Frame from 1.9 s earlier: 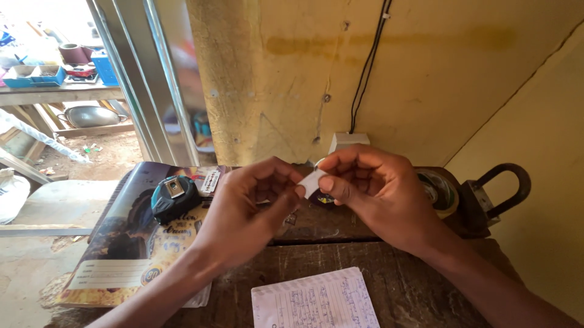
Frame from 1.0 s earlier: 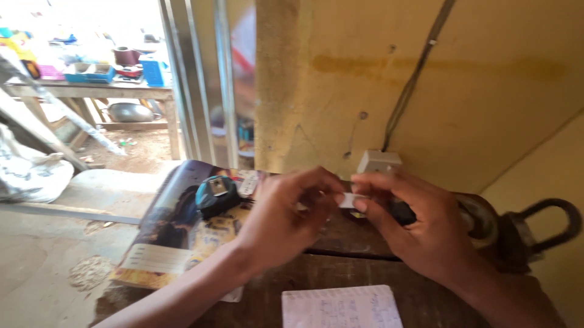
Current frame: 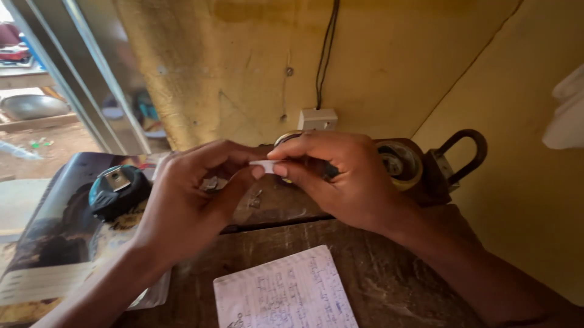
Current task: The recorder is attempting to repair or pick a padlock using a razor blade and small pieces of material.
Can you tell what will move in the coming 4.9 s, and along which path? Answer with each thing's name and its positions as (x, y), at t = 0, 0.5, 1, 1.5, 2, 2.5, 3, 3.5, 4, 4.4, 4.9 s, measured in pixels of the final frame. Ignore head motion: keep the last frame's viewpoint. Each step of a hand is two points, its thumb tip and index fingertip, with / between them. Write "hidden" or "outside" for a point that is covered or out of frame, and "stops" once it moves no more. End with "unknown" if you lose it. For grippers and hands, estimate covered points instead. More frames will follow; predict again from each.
thin white paper wrapper: (266, 167) (238, 125) hidden hidden hidden hidden hidden hidden hidden hidden hidden
razor blade: (158, 175) (158, 175) (158, 175) (184, 174) (214, 173) (249, 172) (278, 179) (286, 149) (273, 160) (270, 159) (266, 166)
green and white blade wrapper: hidden hidden hidden hidden hidden (246, 151) (263, 153) (259, 163) stops
left hand: (257, 173)/(262, 160) (211, 126)/(222, 111) (126, 134)/(153, 141) (171, 179)/(154, 196) (183, 190)/(175, 184) (237, 177)/(244, 151) (250, 178)/(258, 156) (244, 179)/(254, 151) (244, 183)/(252, 156) (247, 181)/(257, 158) (255, 180)/(259, 160)
right hand: (279, 172)/(274, 154) (313, 172)/(308, 158) (281, 180)/(278, 169) (280, 185)/(275, 173) (279, 187)/(275, 175) (279, 180)/(278, 150) (291, 175)/(290, 156) (305, 149)/(302, 142) (290, 166)/(291, 157) (290, 165)/(287, 158) (282, 180)/(285, 173)

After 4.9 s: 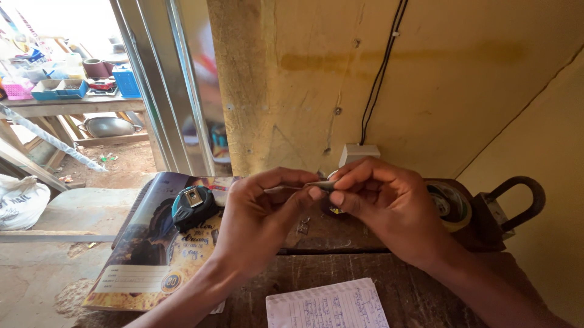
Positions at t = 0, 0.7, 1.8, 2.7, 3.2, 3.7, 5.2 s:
green and white blade wrapper: (320, 185) (327, 196) (324, 200) (318, 201) (321, 195) (314, 195) (324, 200)
left hand: (315, 196)/(318, 180) (316, 209)/(326, 186) (313, 207)/(323, 186) (307, 201)/(318, 188) (313, 205)/(323, 184) (299, 198)/(299, 182) (311, 202)/(316, 192)
right hand: (338, 199)/(342, 193) (345, 190)/(347, 180) (336, 200)/(330, 193) (329, 211)/(329, 196) (333, 206)/(330, 191) (329, 209)/(326, 201) (333, 207)/(331, 196)

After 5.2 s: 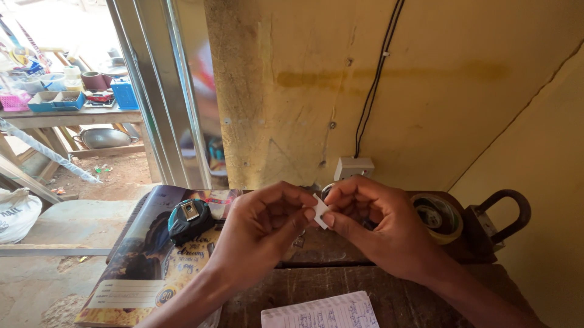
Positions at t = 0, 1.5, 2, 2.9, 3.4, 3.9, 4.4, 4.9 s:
green and white blade wrapper: (320, 212) (310, 205) (311, 206) (315, 214) (313, 205) (309, 204) (302, 196) (308, 220)
round dark padlock with silver shackle: (330, 202) (330, 202) (330, 202) (330, 202) (330, 202) (330, 202) (330, 202) (344, 213)
left hand: (308, 215)/(313, 205) (295, 207)/(295, 200) (297, 209)/(300, 199) (305, 218)/(307, 211) (290, 212)/(292, 203) (298, 214)/(299, 205) (292, 204)/(291, 194) (300, 233)/(298, 221)
right hand: (329, 220)/(327, 208) (327, 220)/(320, 201) (326, 219)/(313, 203) (330, 218)/(326, 209) (330, 220)/(329, 200) (331, 216)/(322, 201) (341, 205)/(340, 171) (343, 199)/(355, 201)

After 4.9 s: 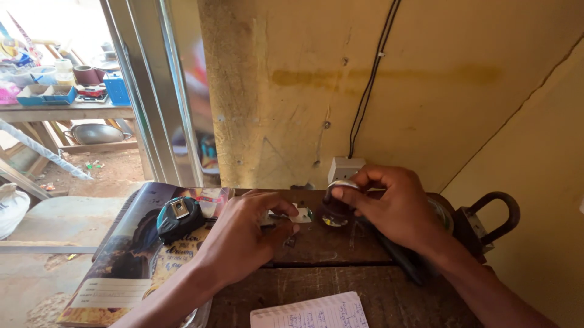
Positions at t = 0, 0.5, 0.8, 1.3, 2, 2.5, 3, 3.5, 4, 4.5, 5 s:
green and white blade wrapper: (301, 216) (321, 224) (318, 224) (320, 218) (328, 238) (329, 231) (327, 226) (321, 232) (321, 229) (328, 228) (324, 231)
round dark padlock with silver shackle: (336, 208) (347, 204) (344, 205) (347, 202) (353, 197) (354, 197) (352, 201) (339, 208) (338, 210) (346, 207) (338, 213)
left hand: (292, 229)/(291, 217) (308, 247)/(310, 227) (306, 255)/(311, 237) (316, 255)/(315, 221) (309, 251)/(326, 216) (315, 269)/(328, 254) (316, 258)/(319, 240) (312, 256)/(307, 251) (311, 263)/(316, 245) (314, 265)/(327, 246) (312, 265)/(328, 240)
right hand: (336, 195)/(349, 197) (342, 182)/(356, 191) (341, 183)/(351, 192) (345, 180)/(354, 188) (353, 172)/(363, 185) (354, 172)/(368, 185) (351, 176)/(365, 190) (339, 186)/(347, 195) (339, 188)/(350, 198) (340, 190)/(358, 198) (336, 192)/(350, 199)

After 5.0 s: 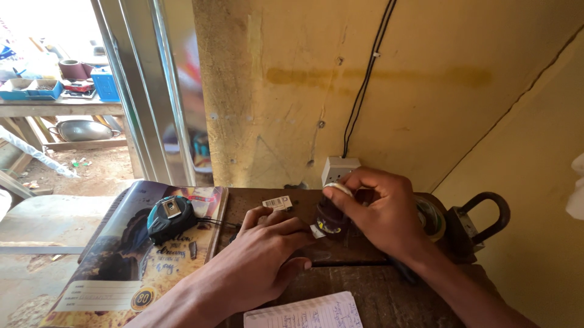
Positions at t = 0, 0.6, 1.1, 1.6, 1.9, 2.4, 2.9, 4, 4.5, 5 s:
round dark padlock with silver shackle: (332, 213) (330, 210) (326, 210) (326, 210) (327, 213) (327, 213) (325, 216) (327, 215) (328, 219) (320, 214)
left hand: (306, 265)/(321, 241) (305, 266)/(317, 245) (306, 266)/(327, 248) (307, 267)/(317, 246) (307, 267)/(316, 247) (308, 268)/(317, 251) (309, 271)/(321, 252) (306, 269)/(308, 249) (304, 261)/(289, 252) (298, 252)/(301, 240)
right hand: (330, 192)/(344, 199) (328, 199)/(330, 192) (329, 195)/(332, 193) (331, 195)/(333, 194) (328, 201)/(332, 198) (327, 203)/(327, 196) (326, 200)/(329, 198) (323, 236)/(318, 192) (318, 248)/(309, 190) (326, 241)/(309, 180)

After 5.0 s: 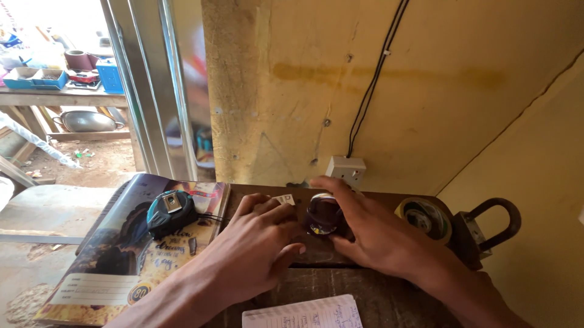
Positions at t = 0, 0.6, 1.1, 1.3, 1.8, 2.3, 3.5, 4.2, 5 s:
round dark padlock with silver shackle: (325, 215) (329, 219) (330, 220) (331, 221) (333, 221) (334, 223) (335, 215) (348, 200) (348, 200)
left hand: (301, 254)/(305, 242) (297, 252)/(301, 240) (298, 253)/(298, 240) (298, 255)/(301, 241) (299, 254)/(302, 235) (297, 254)/(298, 241) (273, 249)/(292, 238) (279, 228)/(290, 218) (289, 220)/(294, 217)
right hand: (330, 243)/(314, 180) (323, 235)/(330, 198) (327, 238)/(328, 197) (328, 239)/(323, 199) (331, 238)/(322, 199) (330, 241)/(320, 201) (327, 223)/(325, 200) (316, 241)/(300, 229) (308, 229)/(307, 213)

